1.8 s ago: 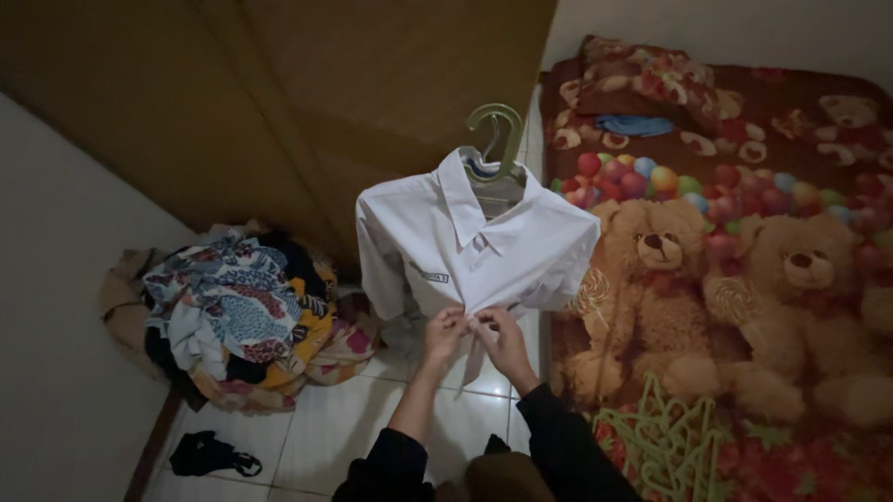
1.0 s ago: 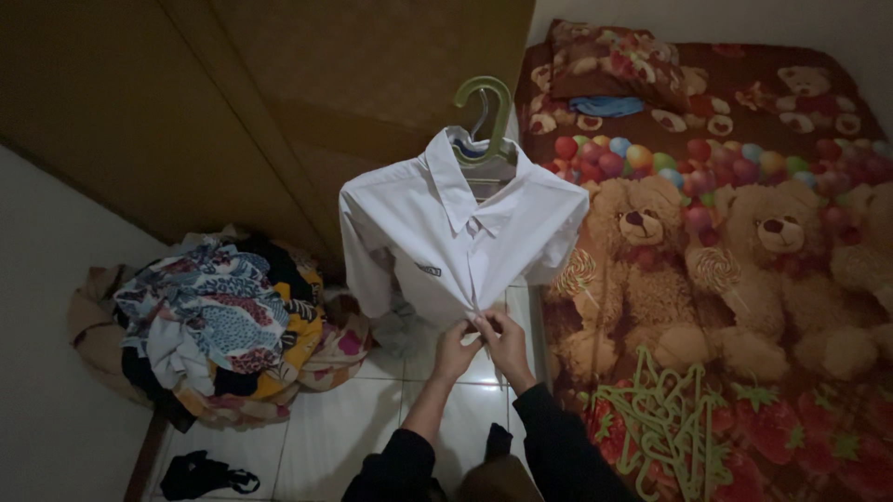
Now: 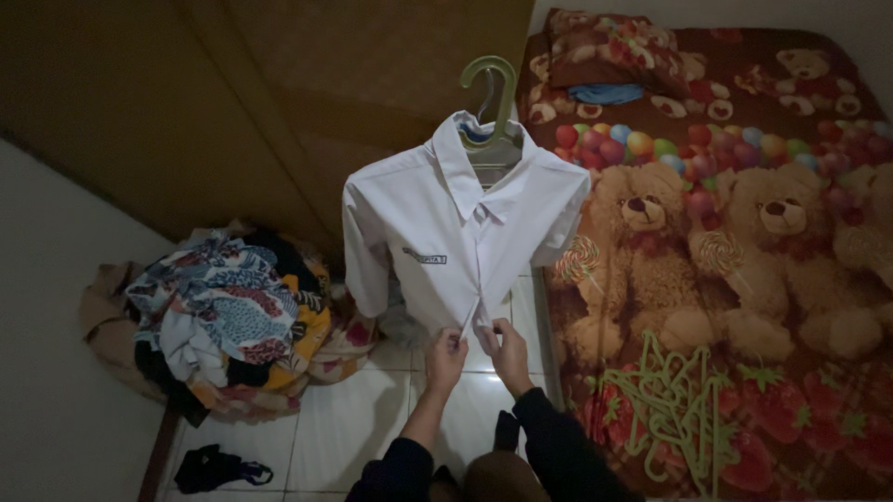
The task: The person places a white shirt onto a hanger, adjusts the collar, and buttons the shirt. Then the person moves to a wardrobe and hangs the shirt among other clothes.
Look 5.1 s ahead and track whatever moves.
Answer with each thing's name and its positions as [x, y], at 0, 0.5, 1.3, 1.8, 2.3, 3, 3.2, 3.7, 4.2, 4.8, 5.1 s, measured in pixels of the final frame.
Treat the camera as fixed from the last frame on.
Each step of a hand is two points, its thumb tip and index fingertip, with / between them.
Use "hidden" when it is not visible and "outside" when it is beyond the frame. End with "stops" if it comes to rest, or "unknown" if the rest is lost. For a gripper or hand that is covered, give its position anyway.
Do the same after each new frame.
white collared shirt: [467, 237] [467, 233] [455, 227] stops
green plastic hanger: [495, 131] [496, 127] [484, 121] [486, 118] [486, 124] stops
right hand: [487, 331]/[494, 325] [477, 344]/[485, 342] [473, 340]/[477, 335] [476, 333]/[473, 334] [471, 337]/[473, 334] [474, 334]/[475, 333] [472, 336]/[476, 332] [467, 338]/[476, 332] [476, 330]/[470, 330] stops

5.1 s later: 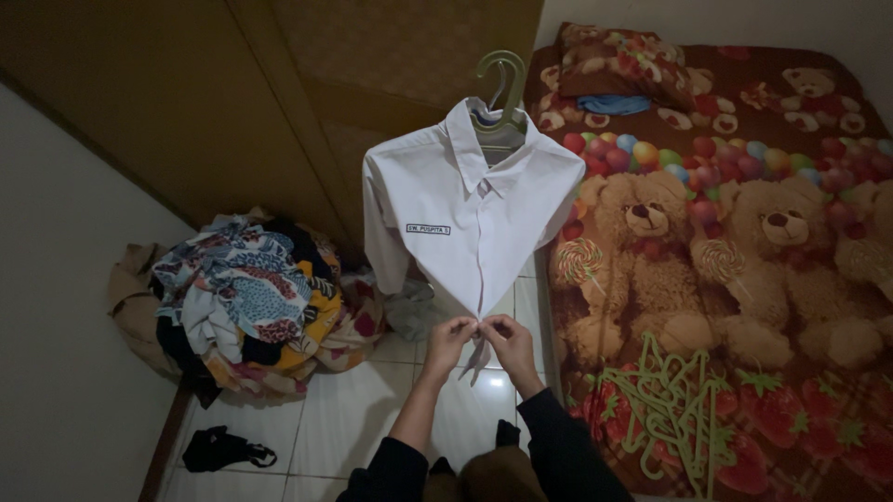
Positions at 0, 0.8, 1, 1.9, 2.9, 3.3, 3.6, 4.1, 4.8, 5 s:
left hand: [474, 324]/[478, 325] [474, 315]/[475, 326] [473, 314]/[473, 326] [477, 324]/[478, 322] [473, 328]/[477, 331] [478, 326]/[480, 329] [472, 327]/[478, 334] [494, 371]/[481, 354] [479, 364]/[482, 357] [484, 361]/[481, 360]
right hand: [483, 326]/[482, 325] [479, 327]/[481, 322] [479, 325]/[480, 322] [487, 324]/[486, 320] [480, 338]/[487, 338] [490, 328]/[490, 326] [478, 341]/[489, 326] [493, 334]/[494, 326] [487, 351]/[486, 345] [487, 351]/[487, 348]

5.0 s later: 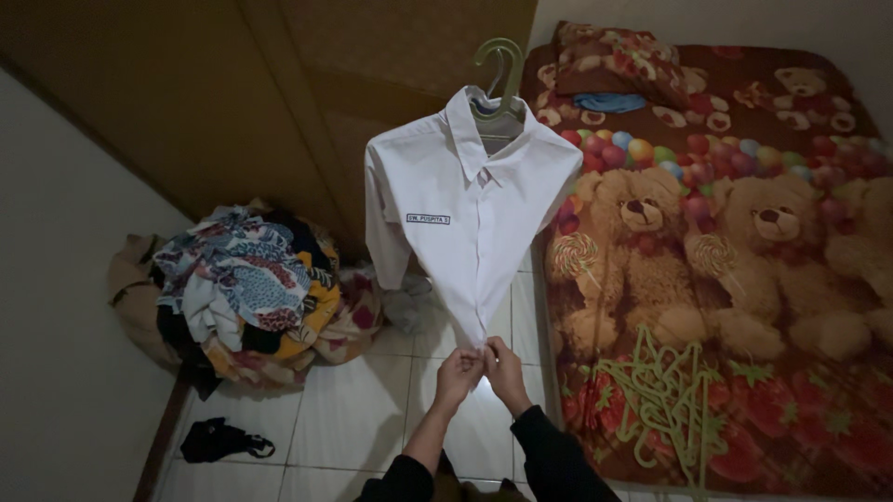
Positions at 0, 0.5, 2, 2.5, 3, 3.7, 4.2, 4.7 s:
white collared shirt: [472, 216] [464, 215] [461, 210] [456, 214] [449, 209] [443, 206] [449, 205] [467, 204]
green plastic hanger: [501, 109] [487, 106] [482, 103] [478, 107] [473, 105] [476, 115] [481, 135] [486, 133]
left hand: [482, 357]/[479, 357] [478, 343]/[477, 335] [468, 318]/[469, 313] [470, 321]/[470, 318] [458, 308]/[447, 296] [454, 269]/[451, 259] [428, 174]/[418, 151] [435, 152]/[423, 130]
right hand: [485, 347]/[485, 344] [489, 336]/[489, 331] [485, 322]/[483, 318] [476, 324]/[480, 320] [473, 308]/[469, 311] [454, 268]/[456, 261] [503, 166]/[517, 146] [502, 152]/[507, 146]

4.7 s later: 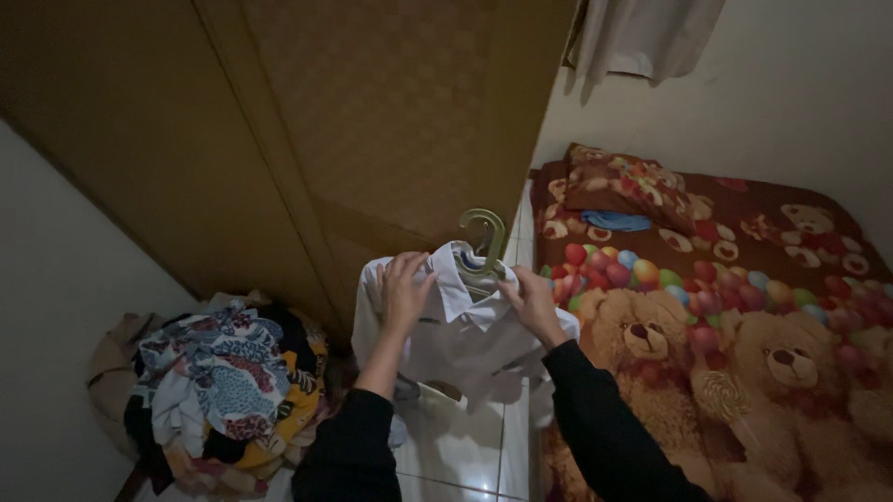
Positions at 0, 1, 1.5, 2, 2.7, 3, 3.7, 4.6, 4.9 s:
white collared shirt: [460, 330] [450, 335] [455, 327] [439, 316] [457, 321] [450, 315] [446, 310] [457, 311] [459, 315]
green plastic hanger: [486, 265] [497, 260] [509, 259] [499, 250] [499, 244] [494, 246] [495, 236] [486, 227] [490, 230]
left hand: [435, 276]/[425, 255] [405, 275]/[403, 270] [399, 278]/[399, 271] [423, 274]/[417, 264] [414, 261]/[412, 250] [422, 258]/[416, 247] [409, 246]/[406, 238] stops
right hand: [499, 284]/[505, 278] [511, 245]/[505, 254] [531, 246]/[521, 251] [512, 252]/[512, 237] [518, 253]/[521, 250] [524, 255]/[522, 246] [560, 296]/[575, 269] [585, 268]/[586, 261] [586, 267]/[589, 263]

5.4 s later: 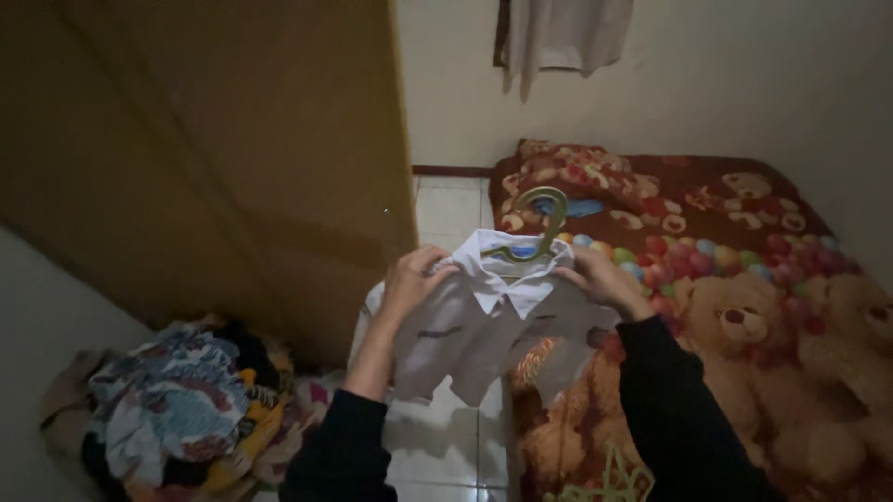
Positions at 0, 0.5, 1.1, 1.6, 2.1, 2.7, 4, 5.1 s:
white collared shirt: [488, 323] [520, 305] [495, 282] [468, 258] [442, 232] [376, 194] [288, 108] [137, 108]
green plastic hanger: [534, 251] [551, 225] [529, 210] [482, 175] [442, 144] [356, 108] outside outside
left hand: [456, 268]/[448, 257] [481, 269]/[461, 222] [462, 231]/[454, 208] [417, 208]/[401, 187] [371, 199]/[360, 183] [304, 169]/[286, 152] [131, 48]/[112, 12] outside
right hand: [555, 271]/[552, 255] [576, 244]/[575, 230] [556, 227]/[554, 212] [510, 186]/[507, 174] [473, 151]/[465, 141] [385, 113]/[381, 105] outside outside

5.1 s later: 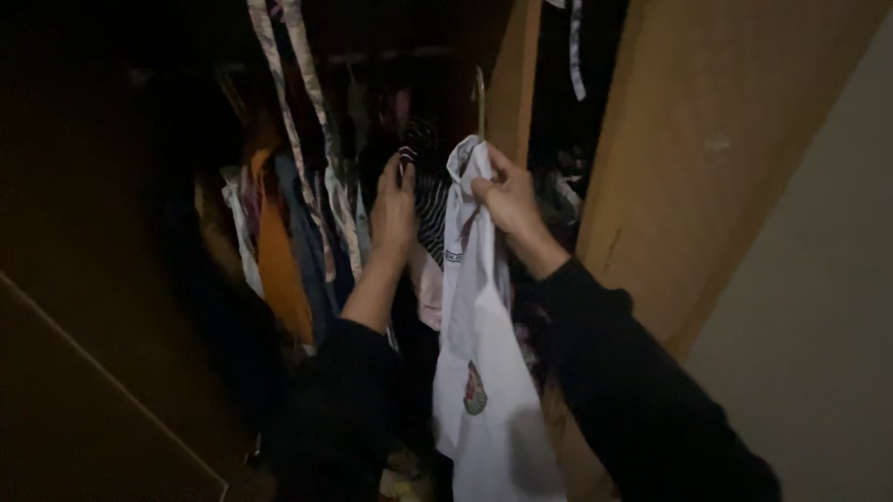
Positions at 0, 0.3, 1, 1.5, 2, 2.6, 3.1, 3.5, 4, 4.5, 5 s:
white collared shirt: [488, 342] [452, 311] [455, 292] [459, 298] [455, 302] [435, 309] [439, 295] [450, 296] [449, 304] [452, 310] [444, 317]
green plastic hanger: [480, 128] [438, 99] hidden hidden hidden hidden hidden hidden hidden hidden hidden
left hand: [404, 185]/[406, 152] [411, 195]/[403, 165] [411, 194]/[379, 133] [411, 194]/[387, 133] [413, 200]/[400, 154] [436, 240]/[409, 190] [415, 215]/[421, 175] [410, 161]/[405, 147] [396, 178]/[398, 145] [390, 195]/[404, 134] [395, 193]/[385, 142]
right hand: [476, 183]/[480, 144] [430, 138]/[433, 121] [447, 104]/[446, 108] [441, 104]/[448, 111] [431, 117]/[425, 128] [417, 172]/[415, 183] [442, 126]/[428, 140] [426, 143]/[433, 137] [438, 157]/[437, 152] [407, 161]/[406, 155] [394, 191]/[388, 163]

